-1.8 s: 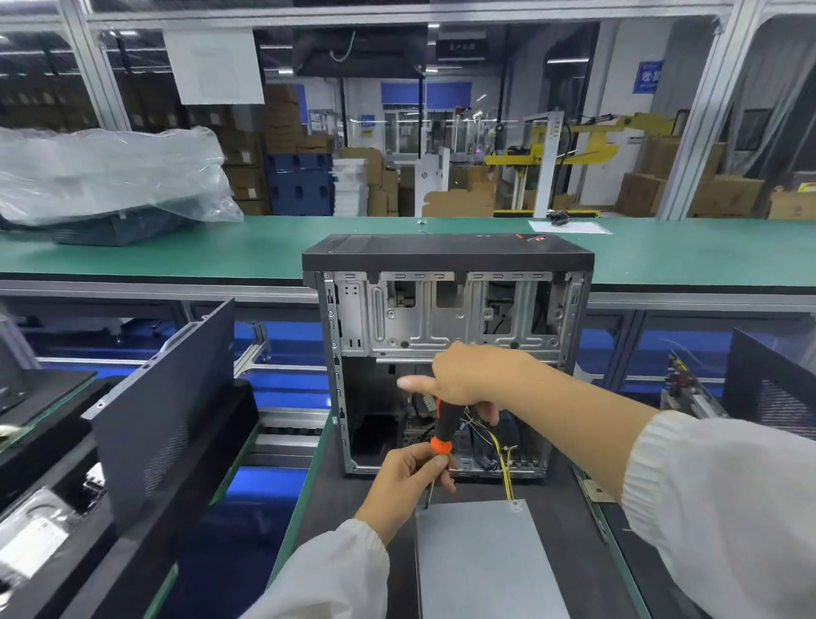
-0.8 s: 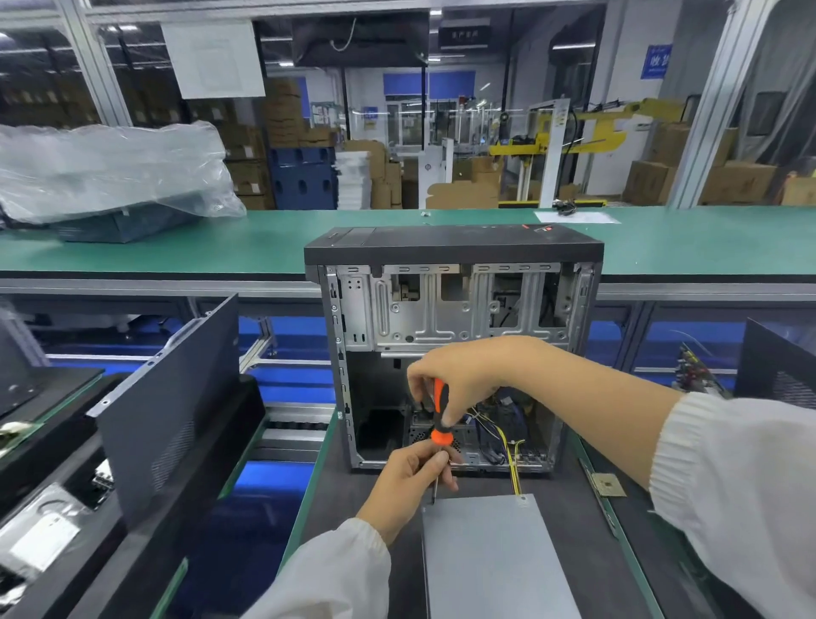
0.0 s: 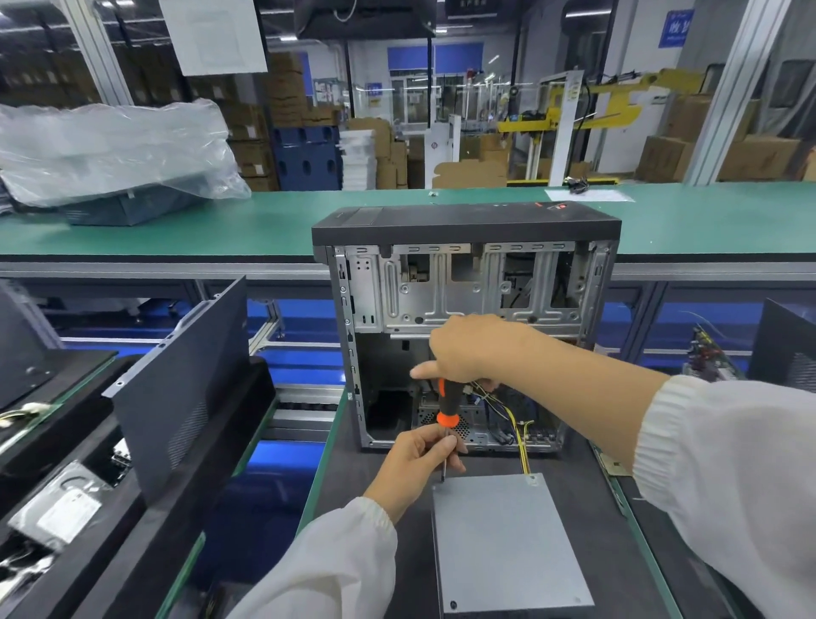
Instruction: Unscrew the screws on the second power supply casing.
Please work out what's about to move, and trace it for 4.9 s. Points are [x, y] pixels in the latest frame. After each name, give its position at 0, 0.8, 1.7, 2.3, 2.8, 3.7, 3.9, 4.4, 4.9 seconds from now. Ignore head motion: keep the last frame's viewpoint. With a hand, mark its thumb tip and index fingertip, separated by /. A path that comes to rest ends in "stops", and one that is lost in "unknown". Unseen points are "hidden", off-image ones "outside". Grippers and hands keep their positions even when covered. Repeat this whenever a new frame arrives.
left hand: [452, 439]/[465, 450] [450, 440]/[466, 453] [450, 444]/[466, 458] [454, 455]/[465, 461] [451, 473]/[445, 469] [446, 482]/[444, 480] [443, 474]/[447, 457] [447, 435]/[452, 428] [449, 435]/[458, 430]
right hand: [411, 368]/[462, 366] [449, 378]/[439, 378] [403, 372]/[460, 362] [427, 373]/[462, 372] [407, 385]/[408, 356] [400, 373]/[444, 353] [446, 384]/[431, 377] [407, 371]/[454, 380] [406, 381]/[463, 370]

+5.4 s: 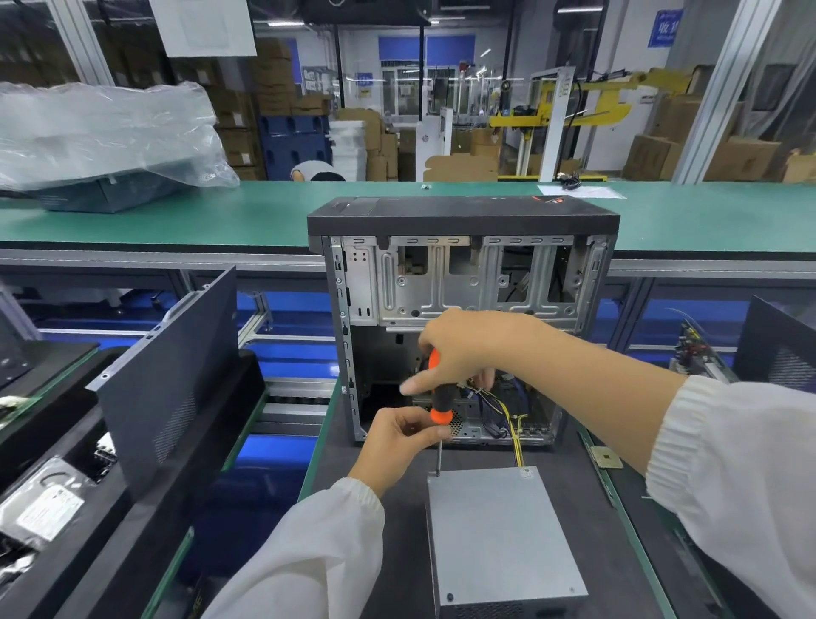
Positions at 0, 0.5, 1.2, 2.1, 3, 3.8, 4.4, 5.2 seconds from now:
orange and black screwdriver: [441, 412] [442, 412] [451, 385] [587, 412] [585, 424] [585, 424] [570, 416] [554, 407]
left hand: [448, 427]/[450, 427] [445, 473]/[447, 466] [435, 444]/[440, 442] [484, 436]/[499, 442] [521, 465]/[535, 463] [515, 467]/[533, 468] [517, 469]/[532, 470] [533, 469]/[528, 470]
right hand: [403, 389]/[439, 371] [457, 380]/[432, 395] [441, 361]/[443, 344] [606, 365]/[620, 393] [596, 379]/[617, 406] [595, 380]/[613, 404] [563, 372]/[595, 389] [535, 373]/[569, 368]

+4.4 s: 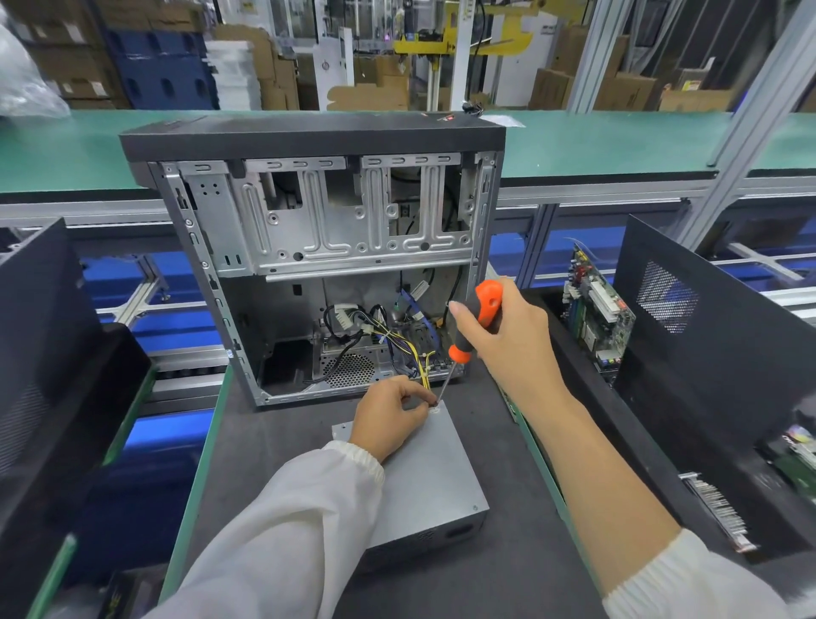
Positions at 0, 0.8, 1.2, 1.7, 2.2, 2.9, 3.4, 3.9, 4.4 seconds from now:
left hand: [425, 406]/[438, 404] [440, 403]/[434, 405] [409, 407]/[432, 397] [376, 391]/[399, 385] [383, 398]/[402, 396] stops
right hand: [455, 303]/[486, 316] [429, 307]/[462, 298] [455, 332]/[446, 314] [448, 317]/[487, 312] [471, 351]/[476, 351] [466, 351]/[474, 350] stops

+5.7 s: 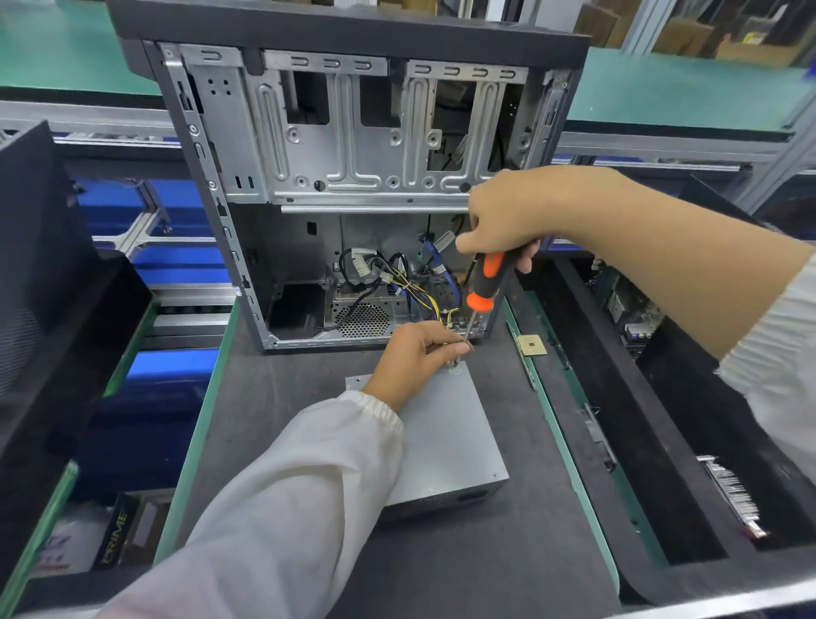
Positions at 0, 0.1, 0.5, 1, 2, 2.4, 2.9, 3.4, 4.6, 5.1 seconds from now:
left hand: [462, 346]/[467, 342] [464, 345]/[467, 340] [467, 345]/[468, 342] [463, 336]/[464, 331] [462, 334]/[463, 326] [463, 334]/[465, 326] [465, 334]/[474, 328] [469, 333]/[478, 331] [468, 340]/[475, 351] [469, 335]/[476, 352]
right hand: [457, 244]/[498, 260] [462, 243]/[506, 258] [458, 242]/[515, 237] [480, 277]/[457, 257] [443, 254]/[470, 234] [447, 250]/[473, 232] [455, 273]/[456, 248] [451, 235]/[494, 241] [438, 232]/[502, 261] [445, 255]/[494, 250]

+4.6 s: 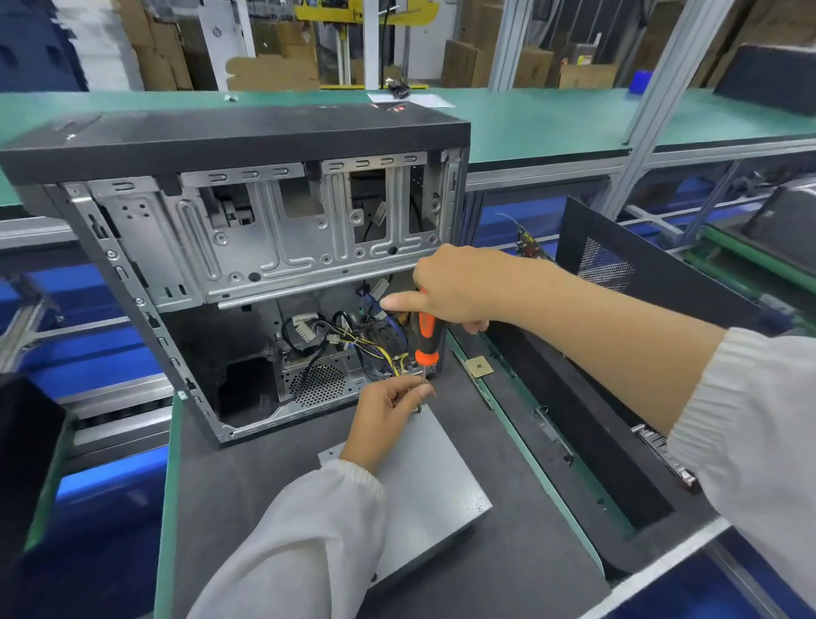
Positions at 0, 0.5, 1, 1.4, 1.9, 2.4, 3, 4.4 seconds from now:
right hand: [381, 303]/[442, 315] [393, 324]/[433, 306] [427, 333]/[396, 318] [419, 316]/[416, 314] [417, 310]/[426, 309] [403, 311]/[433, 310] [414, 311]/[444, 308] [393, 327]/[452, 303]

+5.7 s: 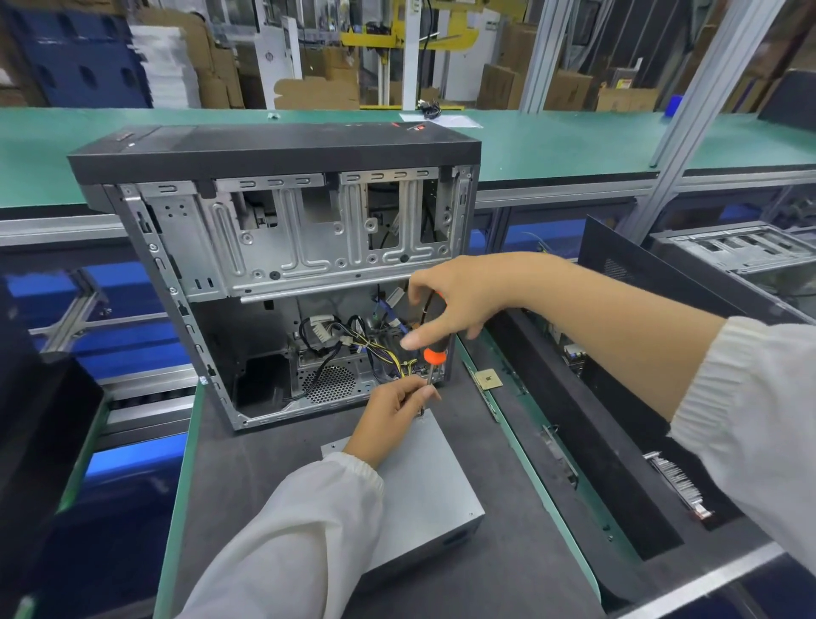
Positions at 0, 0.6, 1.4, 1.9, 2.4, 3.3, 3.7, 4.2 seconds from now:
orange and black screwdriver: [435, 352] [422, 354] [419, 357] [402, 342] [346, 419] [367, 490] [369, 500] [367, 510]
left hand: [430, 386]/[437, 400] [429, 387]/[437, 401] [427, 408]/[427, 406] [382, 392]/[375, 408] [308, 484]/[323, 495] [365, 557]/[338, 577] [356, 561]/[335, 583] [353, 561]/[343, 583]
right hand: [403, 339]/[426, 309] [385, 316]/[427, 304] [404, 337]/[396, 309] [389, 303]/[402, 282] [313, 373]/[328, 343] [340, 457]/[377, 430] [342, 470]/[375, 436] [342, 478]/[380, 451]

